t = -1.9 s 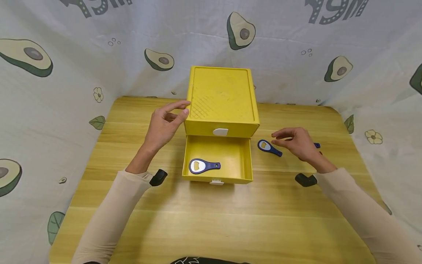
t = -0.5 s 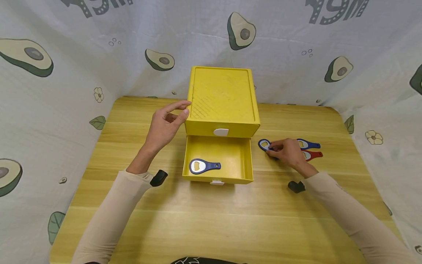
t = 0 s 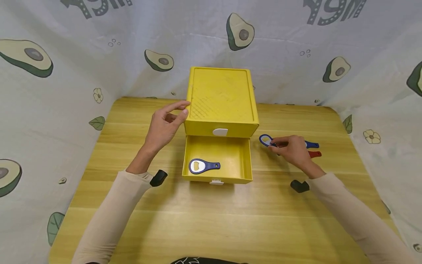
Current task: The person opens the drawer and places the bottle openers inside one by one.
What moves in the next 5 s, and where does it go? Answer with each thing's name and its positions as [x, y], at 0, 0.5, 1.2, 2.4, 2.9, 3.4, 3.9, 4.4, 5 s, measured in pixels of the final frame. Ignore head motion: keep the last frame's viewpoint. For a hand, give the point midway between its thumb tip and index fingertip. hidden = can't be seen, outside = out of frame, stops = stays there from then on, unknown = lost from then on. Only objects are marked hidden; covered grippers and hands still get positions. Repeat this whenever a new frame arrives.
blue bottle opener: [270, 142] [271, 142] [254, 151] [228, 153] stops
yellow middle drawer: [217, 161] [217, 161] [217, 161] [217, 161] [217, 161] [217, 161] [218, 159] [217, 157] [218, 149]
right hand: [279, 146] [282, 148] [266, 158] [241, 155] [242, 178] [233, 191] [230, 188] [230, 182] [230, 163]

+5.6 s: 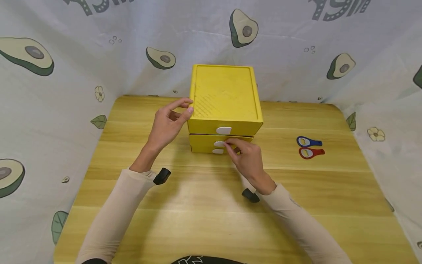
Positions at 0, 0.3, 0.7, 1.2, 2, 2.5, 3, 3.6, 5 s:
yellow bottom drawer: [218, 150] [218, 150] [218, 150] [218, 150] [218, 149] [217, 153] [217, 160] [219, 163] [219, 163]
red bottle opener: [311, 153] [311, 153] [311, 153] [311, 153] [311, 153] [311, 153] [311, 153] [311, 153] [273, 158]
right hand: [233, 145] [232, 143] [233, 145] [229, 152] [227, 153] [227, 162] [227, 177] [267, 177] [273, 163]

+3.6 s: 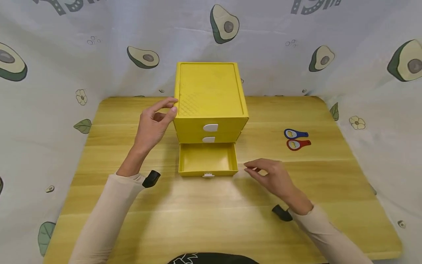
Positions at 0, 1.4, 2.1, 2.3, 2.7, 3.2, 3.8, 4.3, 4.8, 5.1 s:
red bottle opener: [297, 144] [260, 152] [196, 159] stops
blue bottle opener: [295, 134] [295, 134] [295, 134] [295, 134] [295, 134] [293, 135] [283, 142] [260, 147] [217, 157] [218, 155]
right hand: [255, 171] [260, 157] [193, 166] [204, 163] [272, 142] [294, 137] [285, 143] [260, 150] [217, 162] [218, 157]

